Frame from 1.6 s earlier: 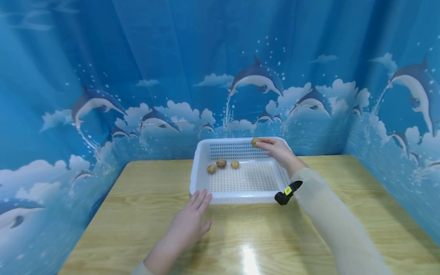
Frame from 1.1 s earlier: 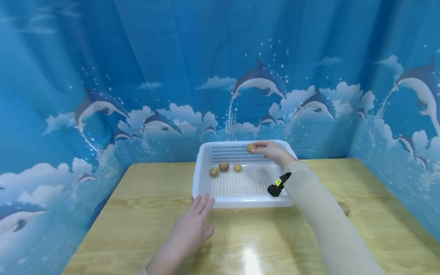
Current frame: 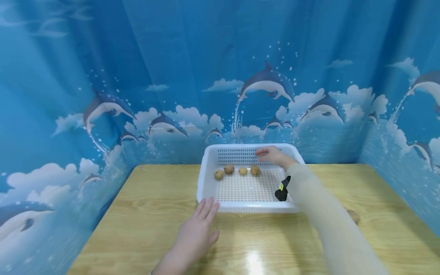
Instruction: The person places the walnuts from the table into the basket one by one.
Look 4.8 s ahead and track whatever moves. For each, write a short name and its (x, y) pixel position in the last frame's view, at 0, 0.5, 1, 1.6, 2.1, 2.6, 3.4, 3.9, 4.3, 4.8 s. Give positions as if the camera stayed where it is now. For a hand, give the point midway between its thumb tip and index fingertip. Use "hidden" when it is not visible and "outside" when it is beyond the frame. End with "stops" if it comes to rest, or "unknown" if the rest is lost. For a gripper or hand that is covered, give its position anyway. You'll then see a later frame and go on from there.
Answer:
walnut: (353, 217) (353, 217) (353, 217) (353, 217) (353, 217) (353, 217) (353, 217) (353, 217) (359, 216) (354, 202)
right hand: (256, 157) (268, 151) (286, 160) (308, 182) (337, 200) (356, 213) (355, 212) (353, 211) (359, 209) (356, 197)

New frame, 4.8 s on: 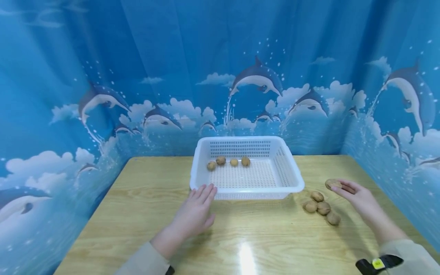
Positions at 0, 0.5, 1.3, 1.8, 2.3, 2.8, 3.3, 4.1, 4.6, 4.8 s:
walnut: (333, 184) (313, 175) (281, 153) (272, 142) (262, 136) (258, 144) (256, 160) stops
right hand: (336, 183) (316, 173) (282, 150) (272, 141) (262, 135) (256, 142) (254, 158) (270, 140) (296, 156) (305, 165)

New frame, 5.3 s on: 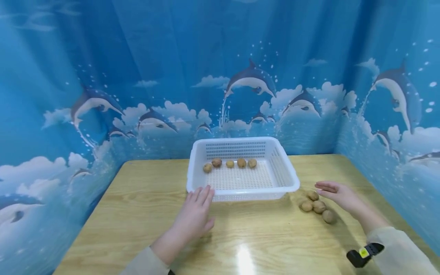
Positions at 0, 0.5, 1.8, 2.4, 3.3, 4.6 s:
walnut: (329, 216) (329, 216) (317, 186) (297, 170) (266, 142) (260, 159)
right hand: (316, 187) (326, 209) (318, 184) (298, 168) (266, 141) (258, 159)

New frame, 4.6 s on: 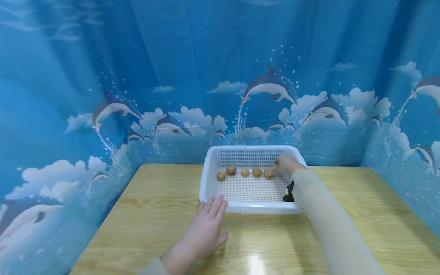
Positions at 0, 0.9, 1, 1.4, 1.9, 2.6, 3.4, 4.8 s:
walnut: (337, 213) (337, 213) (337, 213) (337, 213) (338, 213) (340, 190) (303, 172) (232, 169)
right hand: (275, 168) (315, 164) (323, 172) (338, 202) (336, 210) (340, 188) (302, 169) (230, 169)

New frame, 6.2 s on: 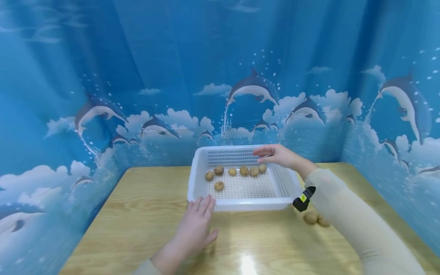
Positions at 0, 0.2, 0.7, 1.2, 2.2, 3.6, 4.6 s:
walnut: (324, 221) (324, 221) (324, 221) (325, 219) (329, 207) (270, 167) (237, 174)
right hand: (255, 157) (272, 160) (307, 188) (325, 216) (328, 207) (270, 165) (234, 175)

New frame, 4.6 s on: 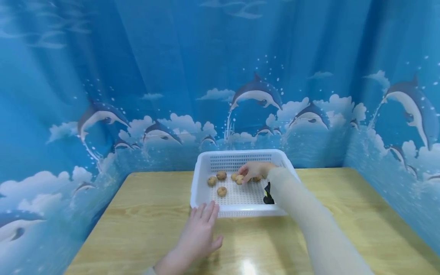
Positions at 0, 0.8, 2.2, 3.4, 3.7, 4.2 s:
walnut: (241, 179) (237, 188) stops
walnut: (316, 224) (316, 224) (316, 224) (322, 208) (325, 199) (300, 185)
right hand: (237, 180) (237, 172) (302, 189) (320, 208) (323, 198) (299, 183)

